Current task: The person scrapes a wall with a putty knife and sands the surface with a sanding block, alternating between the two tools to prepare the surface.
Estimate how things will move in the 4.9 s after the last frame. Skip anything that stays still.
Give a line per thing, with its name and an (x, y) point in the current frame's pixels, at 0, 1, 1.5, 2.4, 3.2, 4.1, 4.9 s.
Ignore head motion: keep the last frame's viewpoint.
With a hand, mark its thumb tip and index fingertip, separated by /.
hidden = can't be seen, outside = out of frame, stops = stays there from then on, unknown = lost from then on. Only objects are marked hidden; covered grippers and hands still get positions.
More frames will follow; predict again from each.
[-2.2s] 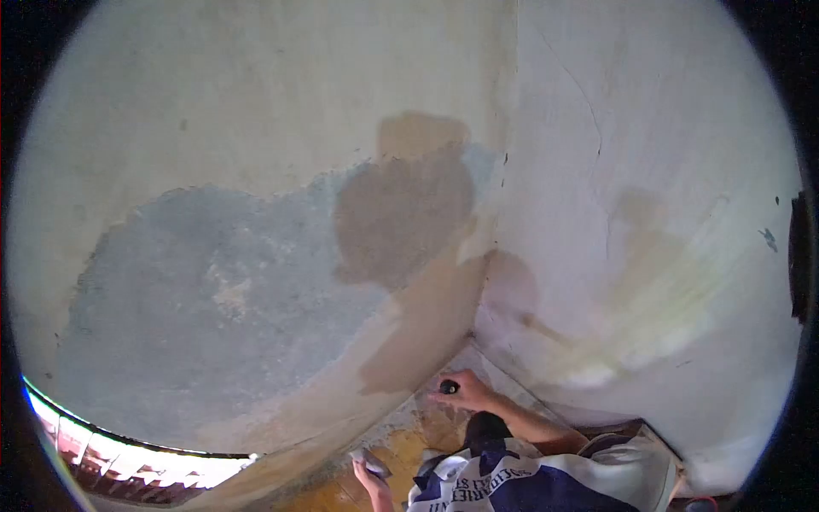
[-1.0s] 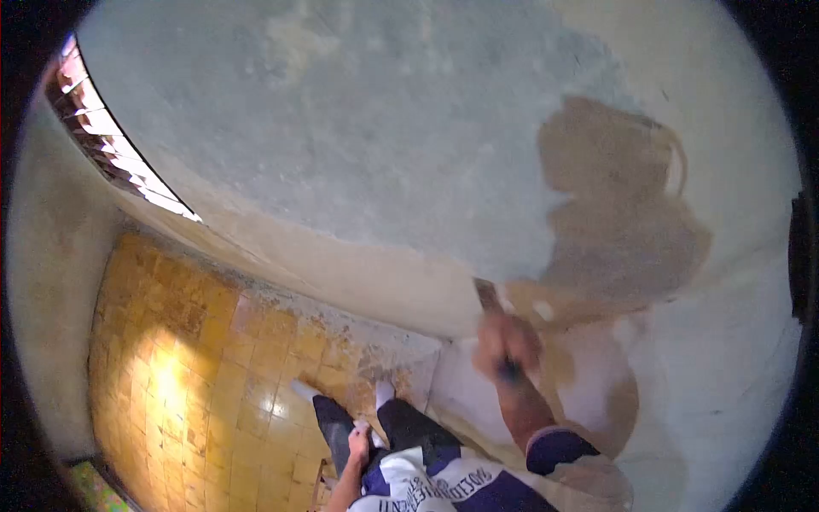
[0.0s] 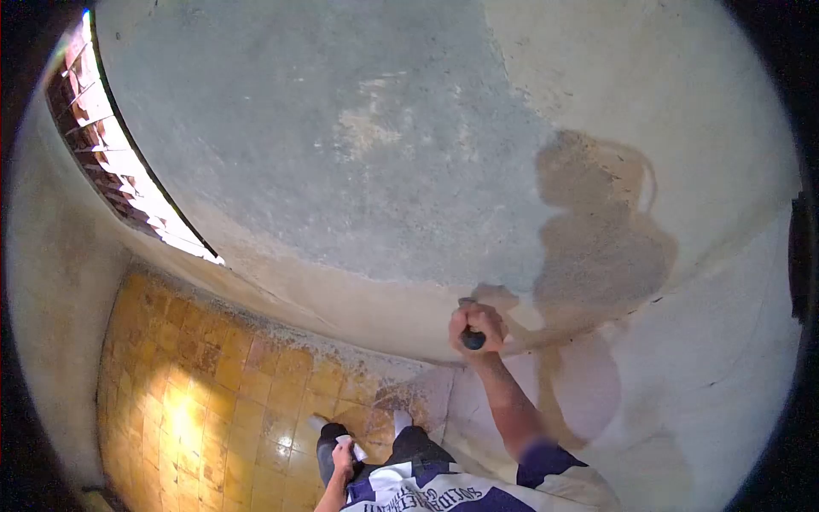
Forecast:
putty knife with black handle: (471, 324) (504, 354) (499, 363) (494, 340) (434, 333) (379, 387) (452, 327)
sanding block: (352, 447) (365, 450) (369, 456) (366, 448) (353, 447) (305, 455) (196, 294)
left hand: (351, 441)/(355, 444) (362, 443)/(363, 449) (365, 446)/(366, 452) (367, 444)/(365, 447) (359, 450)/(354, 453) (294, 451)/(301, 450) (195, 289)/(193, 285)
right hand: (461, 326)/(467, 339) (480, 383)/(489, 388) (480, 374)/(490, 372) (464, 363)/(471, 362) (405, 314)/(422, 321) (370, 399)/(373, 383) (492, 357)/(467, 347)

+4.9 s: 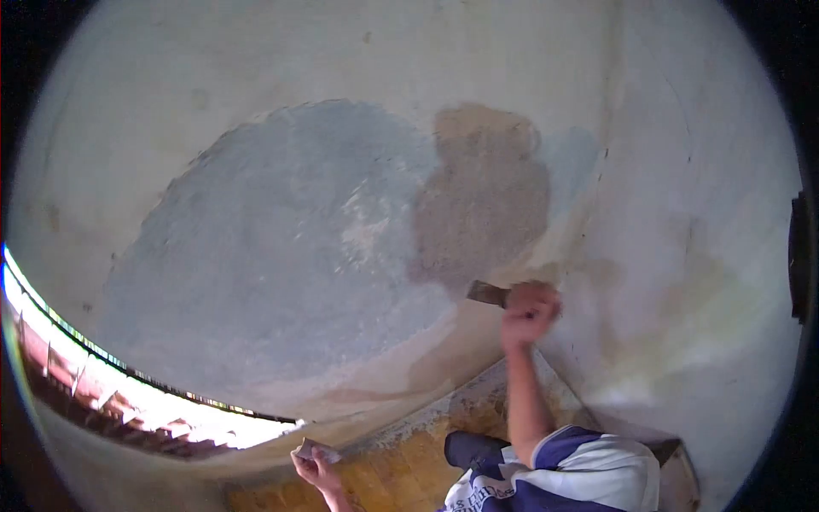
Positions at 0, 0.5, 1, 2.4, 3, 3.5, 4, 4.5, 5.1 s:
putty knife with black handle: (507, 298) (495, 316) (491, 304) (419, 439) (412, 511) (416, 416) (474, 331) (496, 318) (506, 298)
sanding block: (319, 452) hidden hidden (268, 418) (252, 430) (263, 433) (261, 433) (307, 438) (325, 453)
left hand: (315, 449)/(310, 448) (267, 411)/(255, 408) (279, 392)/(270, 388) (276, 408)/(267, 408) (258, 430)/(247, 429) (267, 436)/(261, 429) (269, 433)/(265, 431) (316, 439)/(308, 432) (334, 452)/(324, 449)
right hand: (546, 289)/(527, 299) (530, 330)/(512, 341) (516, 293)/(503, 311) (422, 429)/(433, 431) outside (411, 430)/(432, 425) (473, 342)/(482, 341) (507, 324)/(516, 322) (513, 300)/(523, 300)

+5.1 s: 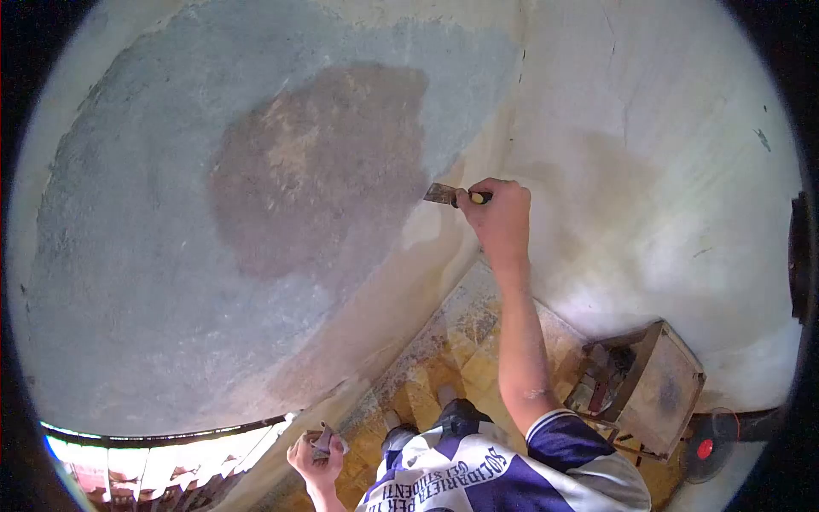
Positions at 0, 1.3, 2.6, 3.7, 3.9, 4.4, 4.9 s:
putty knife with black handle: (458, 197) (438, 270) (436, 235) (479, 227) (445, 232) (471, 214) (478, 205)
sanding block: (325, 443) (323, 476) (265, 383) stops
left hand: (334, 439)/(322, 440) (327, 471)/(318, 475) (270, 381)/(269, 384) (272, 386)/(264, 391) stops
right hand: (467, 197)/(477, 195) (449, 274)/(456, 267) (486, 228)/(458, 230) (565, 248)/(515, 243) (484, 221)/(458, 228) (537, 235)/(493, 227) (516, 202)/(481, 199)

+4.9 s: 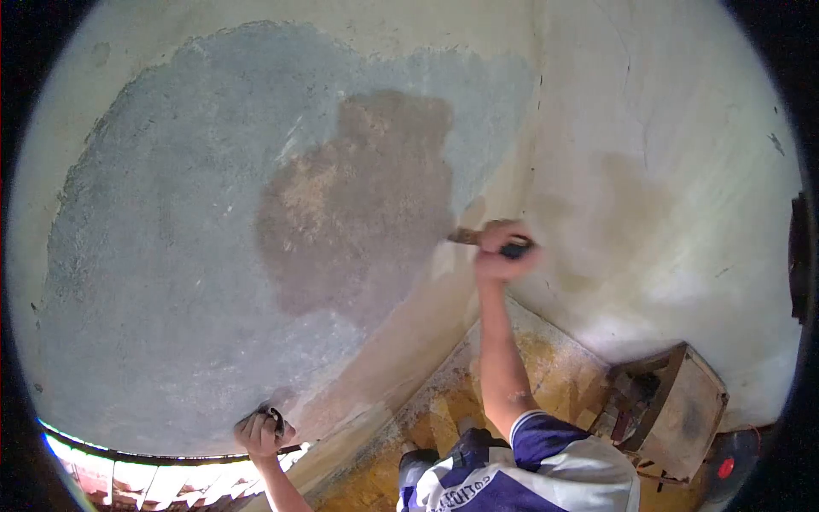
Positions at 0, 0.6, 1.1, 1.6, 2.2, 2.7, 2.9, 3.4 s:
putty knife with black handle: (489, 241) (531, 418) (565, 467) (582, 457) (646, 101) (550, 178) (616, 105) (543, 223)
sanding block: (274, 421) (261, 419) (426, 499) outside (471, 460) (506, 418) (496, 420) (499, 415)
left hand: (278, 417)/(268, 421) (271, 417)/(256, 415) (424, 492)/(427, 490) outside/(451, 510) (477, 454)/(469, 456) (511, 414)/(503, 413) (499, 418)/(490, 418) (502, 413)/(492, 414)
right hand: (527, 236)/(492, 234) (522, 407)/(528, 415) (554, 473)/(565, 472) (570, 463)/(577, 456) (665, 107)/(656, 110) (553, 172)/(553, 180) (600, 95)/(608, 109) (540, 214)/(541, 224)

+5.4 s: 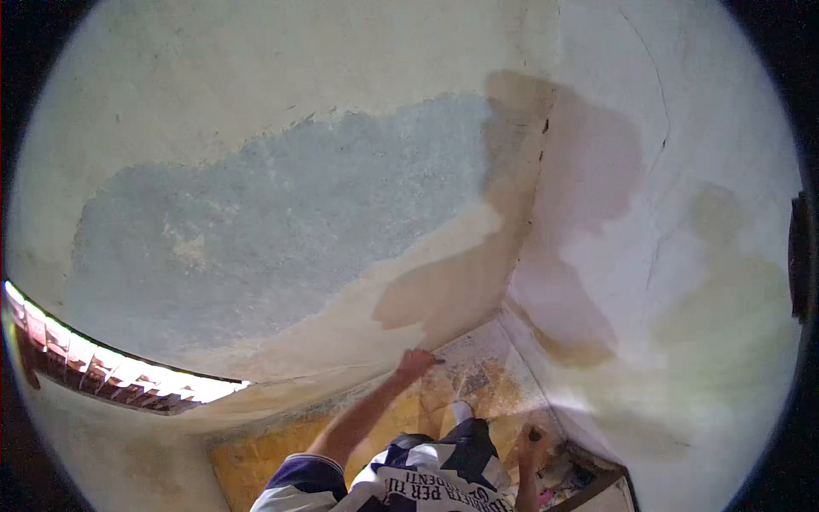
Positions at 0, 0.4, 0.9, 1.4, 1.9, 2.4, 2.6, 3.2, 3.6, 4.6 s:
putty knife with black handle: (534, 435) (448, 354) (369, 298) (351, 323) (351, 324) (396, 310) (390, 312) (411, 290) (404, 283) (381, 294)
sanding block: (427, 360) (355, 339) (253, 273) stops
left hand: (436, 364)/(432, 361) (362, 353)/(364, 337) (271, 286)/(265, 275) (268, 284)/(265, 275) (272, 287)/(265, 275) (267, 283)/(262, 279) stops
right hand: (540, 426)/(536, 429) (446, 371)/(453, 368) (369, 309)/(386, 323) (350, 357)/(363, 357) (356, 362)/(355, 354) (376, 318)/(379, 319) (379, 320)/(381, 326) (406, 299)/(414, 300) (405, 293)/(418, 302) (385, 305)/(386, 304)

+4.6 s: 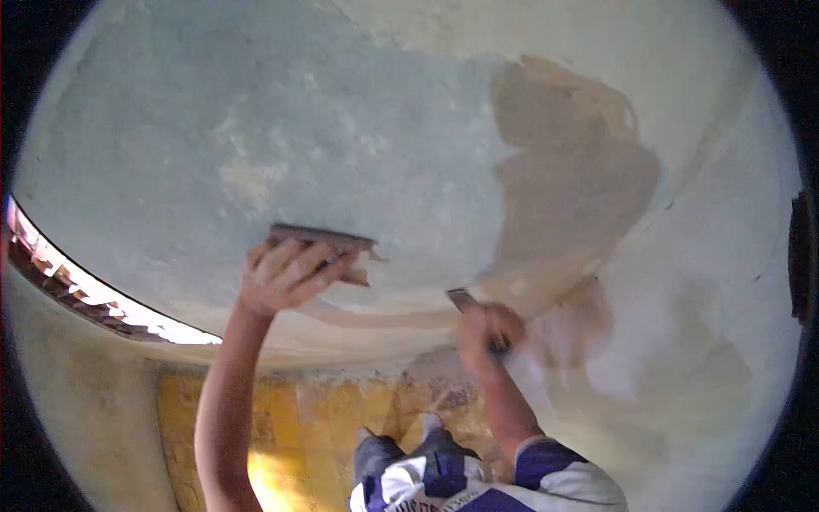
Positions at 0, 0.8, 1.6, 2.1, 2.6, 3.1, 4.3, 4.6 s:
putty knife with black handle: (476, 317) (470, 333) (429, 339) (421, 345) (442, 348) (464, 354) (493, 343) (488, 325)
sanding block: (324, 248) (326, 247) (319, 248) (323, 248) (320, 249) (317, 248) (336, 243) (340, 242)
right hand: (475, 330)/(481, 331) (443, 370)/(462, 375) (406, 371)/(423, 380) (391, 378)/(403, 374) (416, 371)/(424, 374) (426, 365)/(449, 371) (480, 341)/(483, 356) (484, 334)/(491, 349)

